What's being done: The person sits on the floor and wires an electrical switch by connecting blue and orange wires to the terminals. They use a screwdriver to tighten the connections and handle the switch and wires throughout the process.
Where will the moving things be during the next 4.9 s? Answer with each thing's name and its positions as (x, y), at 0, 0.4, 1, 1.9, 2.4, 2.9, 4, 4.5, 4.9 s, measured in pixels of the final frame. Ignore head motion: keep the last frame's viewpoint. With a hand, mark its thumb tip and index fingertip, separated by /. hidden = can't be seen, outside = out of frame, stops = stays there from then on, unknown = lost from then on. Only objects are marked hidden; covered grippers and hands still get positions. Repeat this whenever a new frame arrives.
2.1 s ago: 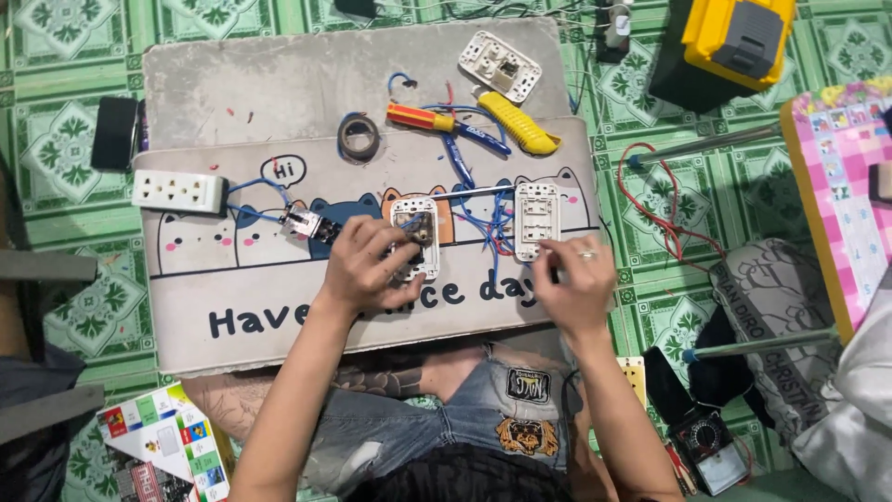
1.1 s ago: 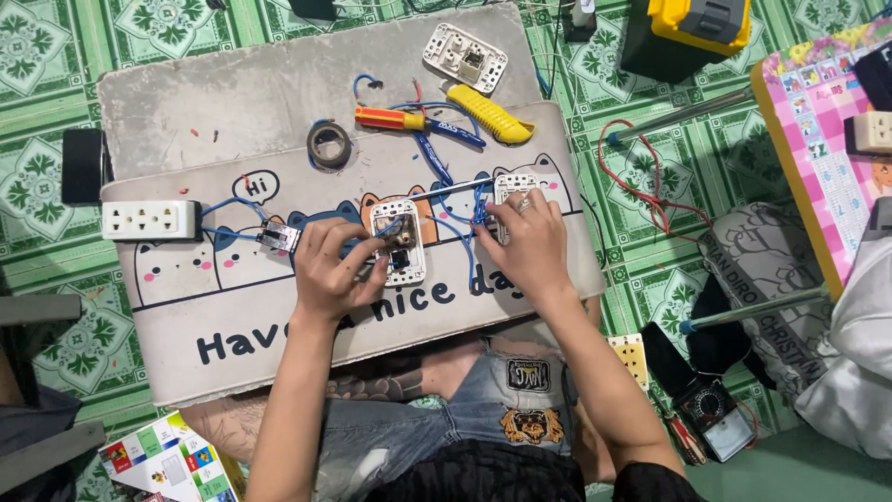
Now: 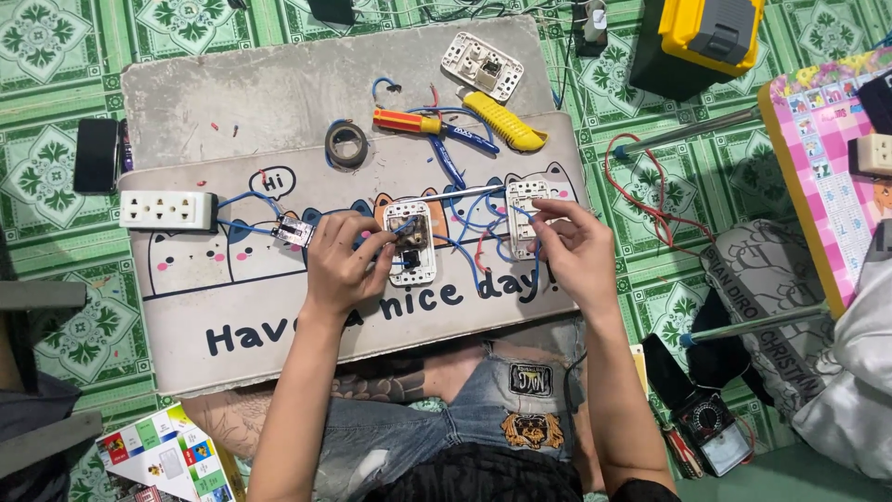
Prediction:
white switch plate with wired terminals: (410, 243) (409, 242) (411, 242) (406, 244) (409, 244) (413, 242) (437, 241) (406, 229) (414, 247)
long screwdriver with black handle: (471, 191) (471, 191) (471, 191) (471, 191) (472, 191) (473, 190) (493, 189) (483, 195) (492, 196)
left hand: (389, 244)/(390, 240) (387, 243)/(390, 237) (369, 240)/(376, 234) (399, 241)/(401, 232) (399, 245)/(402, 234) (407, 246)/(409, 247) (462, 240)/(468, 235) (461, 232)/(469, 230) (468, 211)/(474, 206)
right hand: (537, 227)/(533, 202) (515, 240)/(512, 230) (499, 215)/(506, 214) (429, 228)/(418, 222) (415, 220)/(410, 221) (497, 167)/(498, 174) (560, 142)/(515, 174) stops

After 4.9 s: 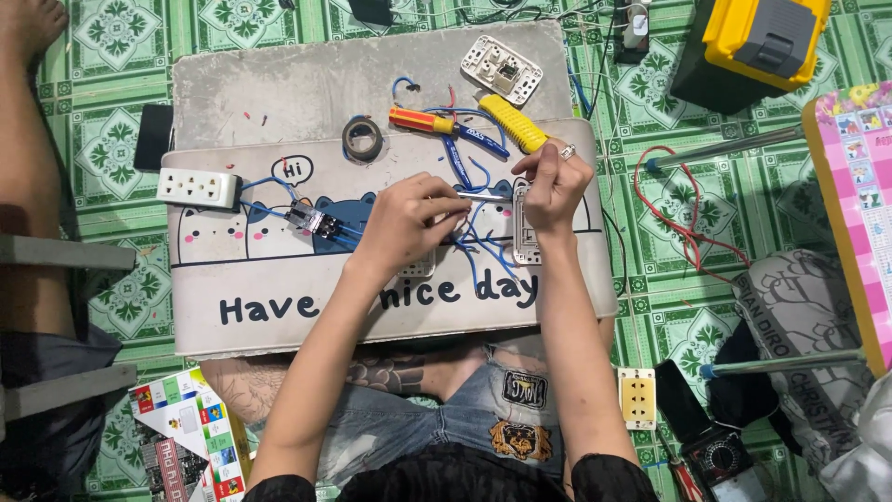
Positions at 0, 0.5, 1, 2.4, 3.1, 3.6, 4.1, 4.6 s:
long screwdriver with black handle: (493, 198) (465, 196) (480, 194) (476, 194) (452, 193) (451, 193) (462, 193) (443, 194)
short blue wire piece: (401, 79) (401, 79) (401, 79) (365, 76) (449, 183) (385, 156) (329, 132) (423, 152)
left hand: (464, 211)/(470, 206) (449, 183)/(450, 167) (382, 153)/(403, 134) (361, 63)/(369, 64) (442, 178)/(445, 175) (343, 156)/(334, 152) (305, 137)/(305, 121) (409, 153)/(407, 139)
right hand: (554, 147)/(513, 177) (467, 202)/(466, 188) (522, 160)/(505, 149) (529, 156)/(508, 150) (452, 183)/(450, 175) (465, 171)/(462, 165) (475, 159)/(477, 150) (445, 193)/(448, 169)

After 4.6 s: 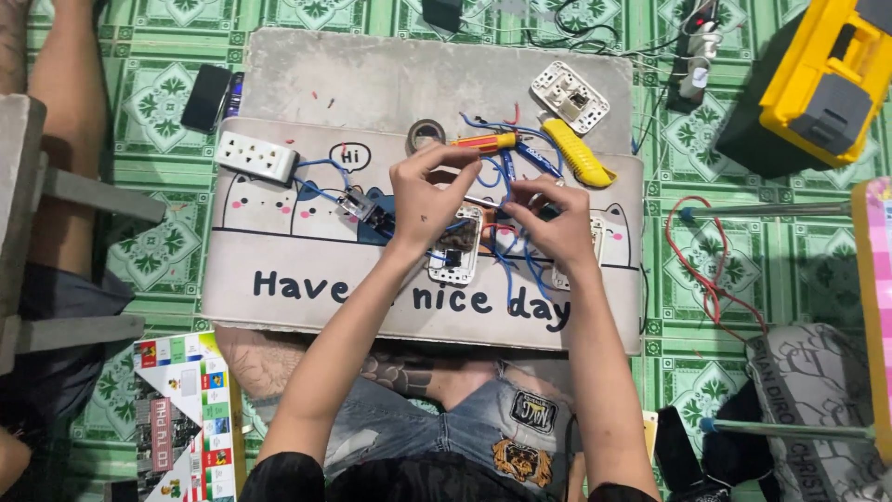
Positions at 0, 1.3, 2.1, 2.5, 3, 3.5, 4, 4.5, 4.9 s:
long screwdriver with black handle: (496, 208) (471, 203) (474, 204) (474, 203) (474, 202) (474, 202) (475, 202) (485, 207) (506, 208)
short blue wire piece: (491, 165) (453, 234) (455, 246) (455, 245) (458, 244) (459, 247) (461, 247) hidden hidden
left hand: (478, 163)/(480, 150) (446, 246)/(450, 240) (448, 256)/(451, 250) (449, 255)/(451, 251) (453, 250)/(453, 247) (454, 254)/(453, 251) (456, 255)/(453, 253) (459, 253)/(470, 237) (471, 241)/(479, 236)
right hand: (500, 207)/(507, 185) (460, 236)/(457, 234) (461, 241)/(454, 240) (459, 242)/(454, 240) (462, 239)/(456, 236) (463, 240)/(459, 240) (464, 241)/(459, 240) (514, 207)/(491, 208) (544, 197)/(524, 194)

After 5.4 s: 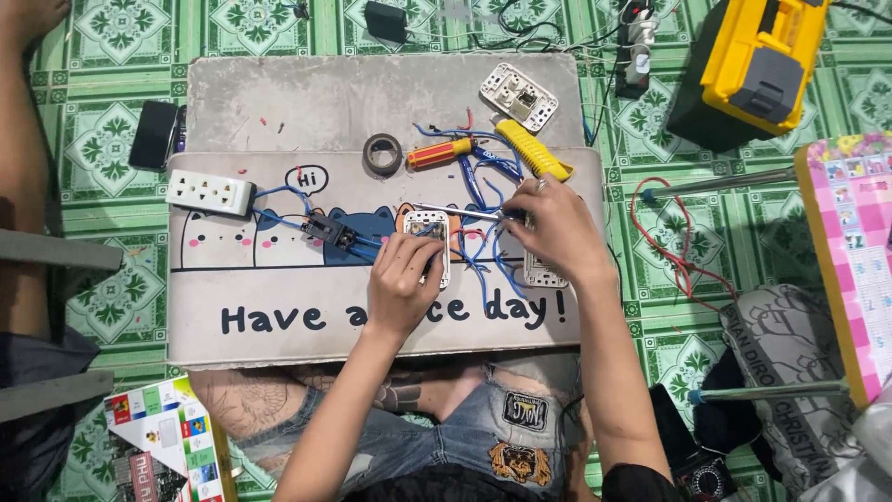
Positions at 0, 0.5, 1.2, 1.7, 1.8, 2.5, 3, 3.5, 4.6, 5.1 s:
long screwdriver with black handle: (477, 213) (502, 206) (507, 223) (542, 228) (531, 224) (475, 252) (471, 251) (471, 249) (462, 251) (460, 251)
right hand: (510, 223)/(505, 212) (530, 208)/(528, 202) (533, 236)/(521, 231) (546, 261)/(530, 246) (543, 241)/(527, 231) (480, 250)/(480, 244) (481, 248)/(481, 245) (483, 248)/(478, 244) (473, 247)/(477, 250) (475, 249)/(472, 250)

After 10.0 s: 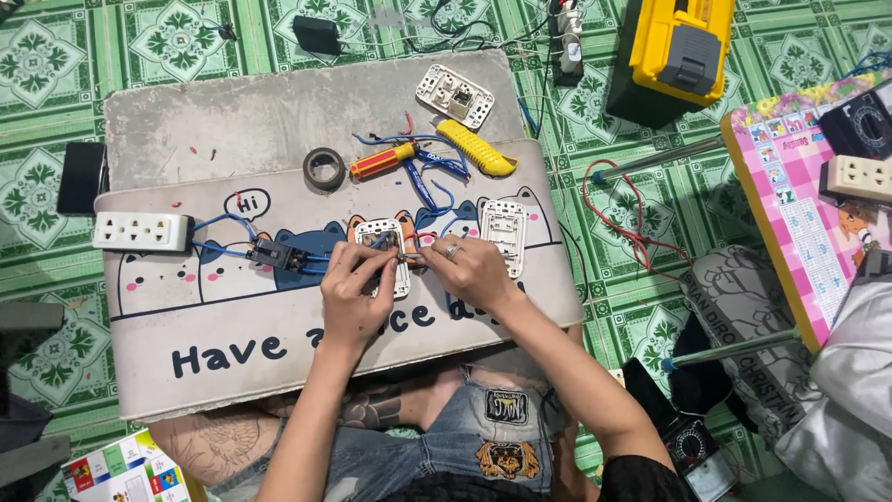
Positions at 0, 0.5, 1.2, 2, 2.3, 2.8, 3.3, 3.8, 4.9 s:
white switch plate with wired terminals: (382, 257) (380, 257) (377, 258) (372, 260) (373, 258) (374, 259) (375, 260) (377, 261) (367, 271)
long screwdriver with black handle: (415, 257) (412, 257) (412, 256) (407, 255) (409, 258) (405, 258) (404, 258) (406, 259) (418, 229)
left hand: (392, 257)/(396, 251) (390, 256)/(396, 252) (391, 258)/(395, 253) (386, 257)/(391, 254) (388, 257)/(394, 252) (388, 258)/(394, 253) (387, 258)/(393, 252) (390, 259)/(393, 255) (374, 281)/(382, 270)
right hand: (422, 254)/(428, 255) (416, 251)/(426, 257) (414, 257)/(415, 253) (415, 251)/(414, 253) (420, 260)/(417, 260) (410, 253)/(410, 255) (410, 256)/(410, 254) (411, 262)/(411, 260) (427, 239)/(426, 235)

